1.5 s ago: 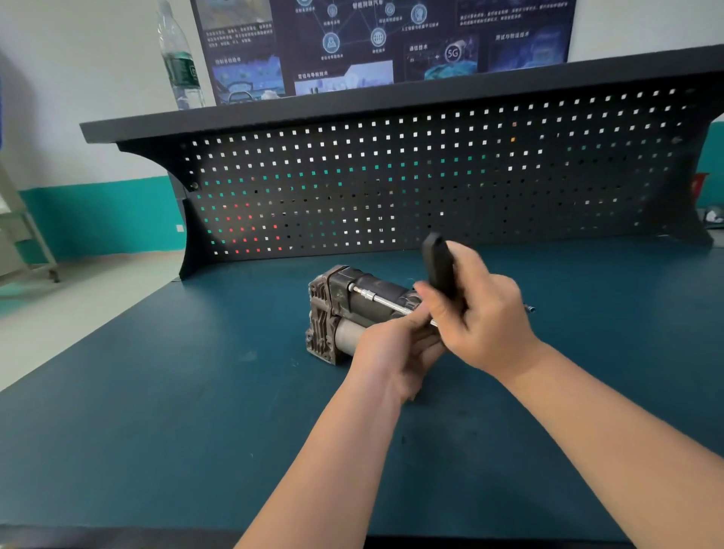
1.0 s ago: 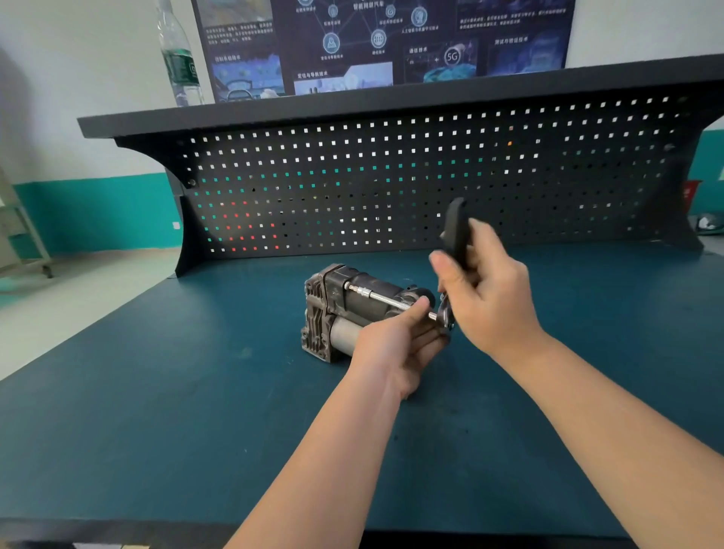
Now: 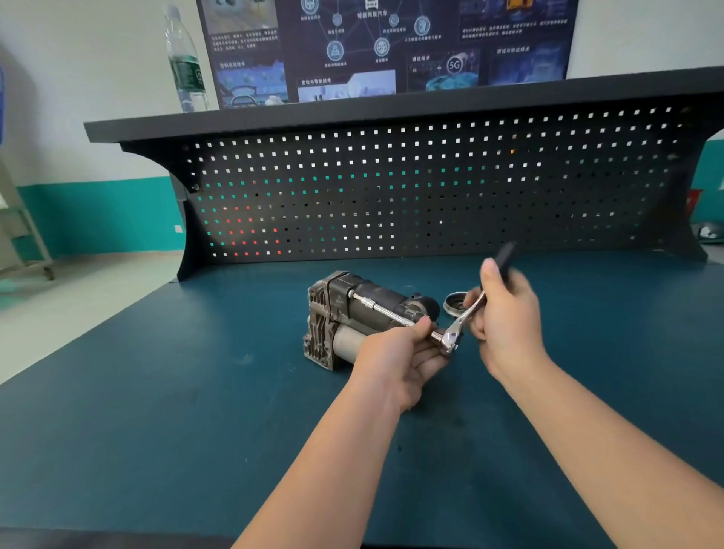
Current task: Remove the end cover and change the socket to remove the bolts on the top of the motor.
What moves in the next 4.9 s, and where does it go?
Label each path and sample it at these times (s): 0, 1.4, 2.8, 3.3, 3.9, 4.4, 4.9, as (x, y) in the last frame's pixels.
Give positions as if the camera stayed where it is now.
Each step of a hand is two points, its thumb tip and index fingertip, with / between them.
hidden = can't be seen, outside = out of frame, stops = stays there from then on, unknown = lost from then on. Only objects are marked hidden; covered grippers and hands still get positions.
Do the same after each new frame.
ratchet wrench with black handle and extension bar: (464, 319) (444, 290) (456, 331) (463, 320) (464, 320) (463, 312) (482, 306)
left hand: (435, 322)/(441, 329) (446, 315)/(453, 320) (433, 315)/(444, 327) (431, 316)/(442, 327) (435, 323)/(443, 327) (443, 308)/(455, 318) (459, 310)/(471, 313)
right hand: (486, 261)/(478, 274) (428, 281)/(436, 250) (482, 292)/(479, 301) (490, 261)/(486, 278) (488, 256)/(482, 275) (463, 256)/(465, 250) (495, 240)/(487, 243)

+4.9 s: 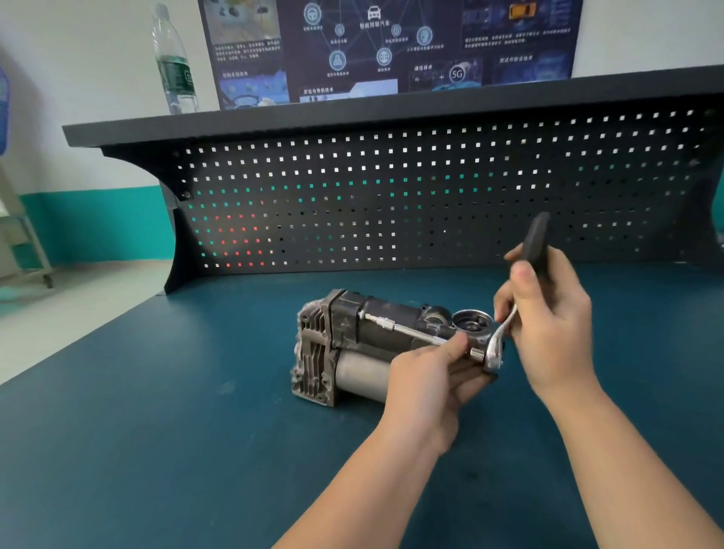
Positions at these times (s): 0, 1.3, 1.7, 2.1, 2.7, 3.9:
ratchet wrench with black handle and extension bar: (500, 336) (499, 333) (501, 329) (500, 321) stops
left hand: (470, 338)/(485, 343) (469, 333)/(477, 337) (472, 333)/(487, 342) (477, 325)/(486, 339) (479, 319)/(486, 329) (474, 328)/(481, 337)
right hand: (517, 258)/(507, 261) (511, 269)/(495, 280) (530, 247)/(513, 247) (509, 262)/(509, 220) (510, 296)/(496, 281) (510, 270)/(491, 268)

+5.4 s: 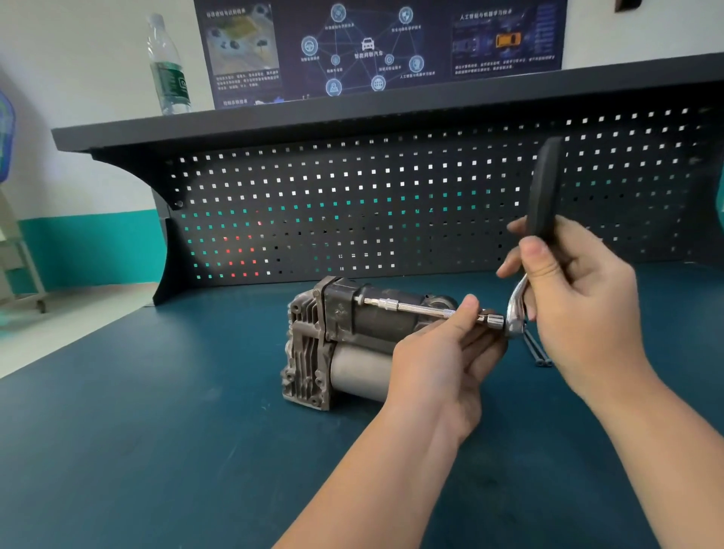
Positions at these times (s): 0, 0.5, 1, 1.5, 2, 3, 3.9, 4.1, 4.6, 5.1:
ratchet wrench with black handle and extension bar: (518, 298) (517, 305) (519, 314) (516, 319) (515, 328) (518, 308) (520, 302) (522, 304) (515, 312) (514, 310)
left hand: (485, 305)/(486, 310) (477, 300)/(486, 311) (472, 302)/(485, 314) (472, 304)/(486, 314) (466, 304)/(482, 312) (461, 305)/(472, 308) (464, 303)/(479, 312) (463, 306)/(478, 313) (464, 300)/(484, 316) (463, 293)/(487, 315)
right hand: (527, 232)/(508, 227) (536, 230)/(515, 237) (530, 259)/(512, 269) (523, 272)/(508, 282) (515, 286)/(502, 295) (539, 236)/(513, 245) (535, 230)/(514, 223) (543, 233)/(519, 234) (534, 245)/(509, 235) (526, 256)/(507, 232)

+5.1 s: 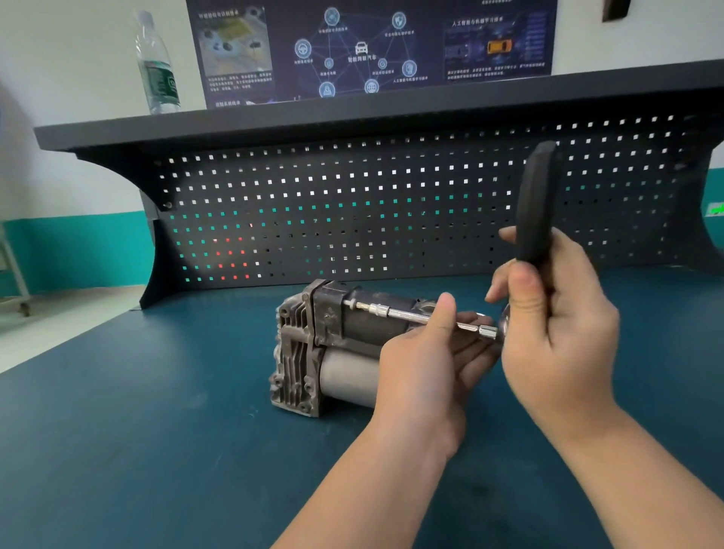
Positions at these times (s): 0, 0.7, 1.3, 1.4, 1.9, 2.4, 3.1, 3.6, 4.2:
ratchet wrench with black handle and extension bar: (506, 315) (512, 317) (513, 323) (509, 337) (513, 320) (512, 309) (510, 326) stops
left hand: (455, 297)/(478, 320) (460, 306)/(484, 327) (458, 310)/(477, 325) stops
right hand: (518, 260)/(499, 235) (537, 250)/(510, 253) (534, 266)/(510, 269) (507, 293)/(500, 295) (525, 265)/(499, 272) (515, 251)/(503, 264) (504, 283)/(499, 293) (504, 288)/(498, 298) (513, 276)/(496, 288)

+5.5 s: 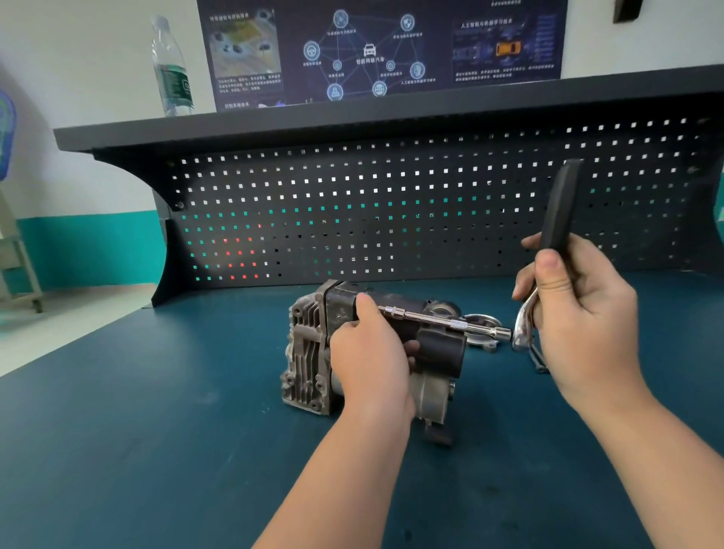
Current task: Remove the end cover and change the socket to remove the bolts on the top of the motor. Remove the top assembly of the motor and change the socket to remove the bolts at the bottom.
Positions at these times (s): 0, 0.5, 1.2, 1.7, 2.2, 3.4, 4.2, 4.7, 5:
ratchet wrench with black handle and extension bar: (526, 311) (530, 313) (587, 315) (614, 317) (628, 341) (711, 368) (608, 384) stops
silver motor body with finned housing: (337, 376) (337, 376) (337, 376) (337, 376) (337, 376) (337, 376) (370, 386) (375, 375) (378, 377)
black cylindrical motor top assembly: (405, 328) (405, 328) (405, 328) (405, 328) (405, 328) (405, 328) (405, 328) (456, 304) (521, 238)
medium-length steel bolt: hidden (361, 304) (385, 311) (359, 303) hidden hidden hidden hidden (511, 344)
left hand: (363, 295)/(390, 319) (373, 297)/(400, 320) (419, 310)/(444, 339) (393, 292)/(429, 324) (558, 331)/(549, 343) (622, 341)/(612, 382) (371, 289)/(347, 277) (376, 301)/(345, 280) (343, 303)/(338, 280)
right hand: (547, 247)/(529, 242) (555, 242)/(535, 243) (636, 223)/(593, 239) (662, 239)/(618, 247) (654, 327)/(646, 324) (670, 362)/(676, 382) (442, 305)/(483, 257) (473, 356)/(482, 288) (539, 265)/(529, 255)

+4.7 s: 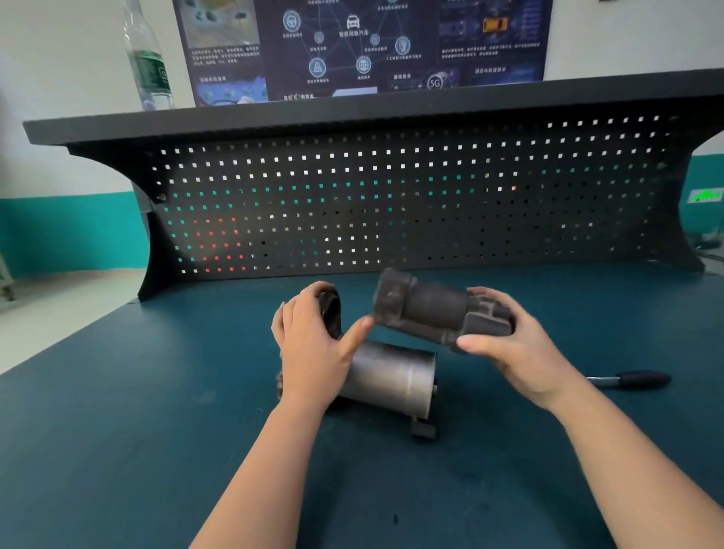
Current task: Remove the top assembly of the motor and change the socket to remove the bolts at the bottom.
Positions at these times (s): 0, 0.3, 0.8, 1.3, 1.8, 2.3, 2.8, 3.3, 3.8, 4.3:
silver motor body with finned housing: (364, 374) (367, 374) (371, 379) (368, 377) (356, 365) (370, 355) (380, 370) (365, 356) (360, 357) (375, 371)
black cylindrical motor top assembly: (439, 311) (499, 248) (427, 289) (431, 293) stops
left hand: (365, 311)/(336, 289) (335, 310)/(329, 289) (333, 312)/(332, 292) (327, 309)/(330, 290) (295, 299)/(313, 306) (329, 309)/(332, 311) (338, 305)/(335, 320) (328, 317)/(334, 328) (318, 319)/(317, 306) (337, 340)/(343, 327)
right hand: (453, 361)/(463, 296) (514, 276)/(506, 264) (437, 300)/(436, 272) (433, 298)/(448, 265) (375, 404)/(396, 344) (396, 349)/(409, 323) (414, 324)/(419, 346) (348, 395)/(368, 335) (348, 395)/(364, 347) (404, 308)/(410, 296)

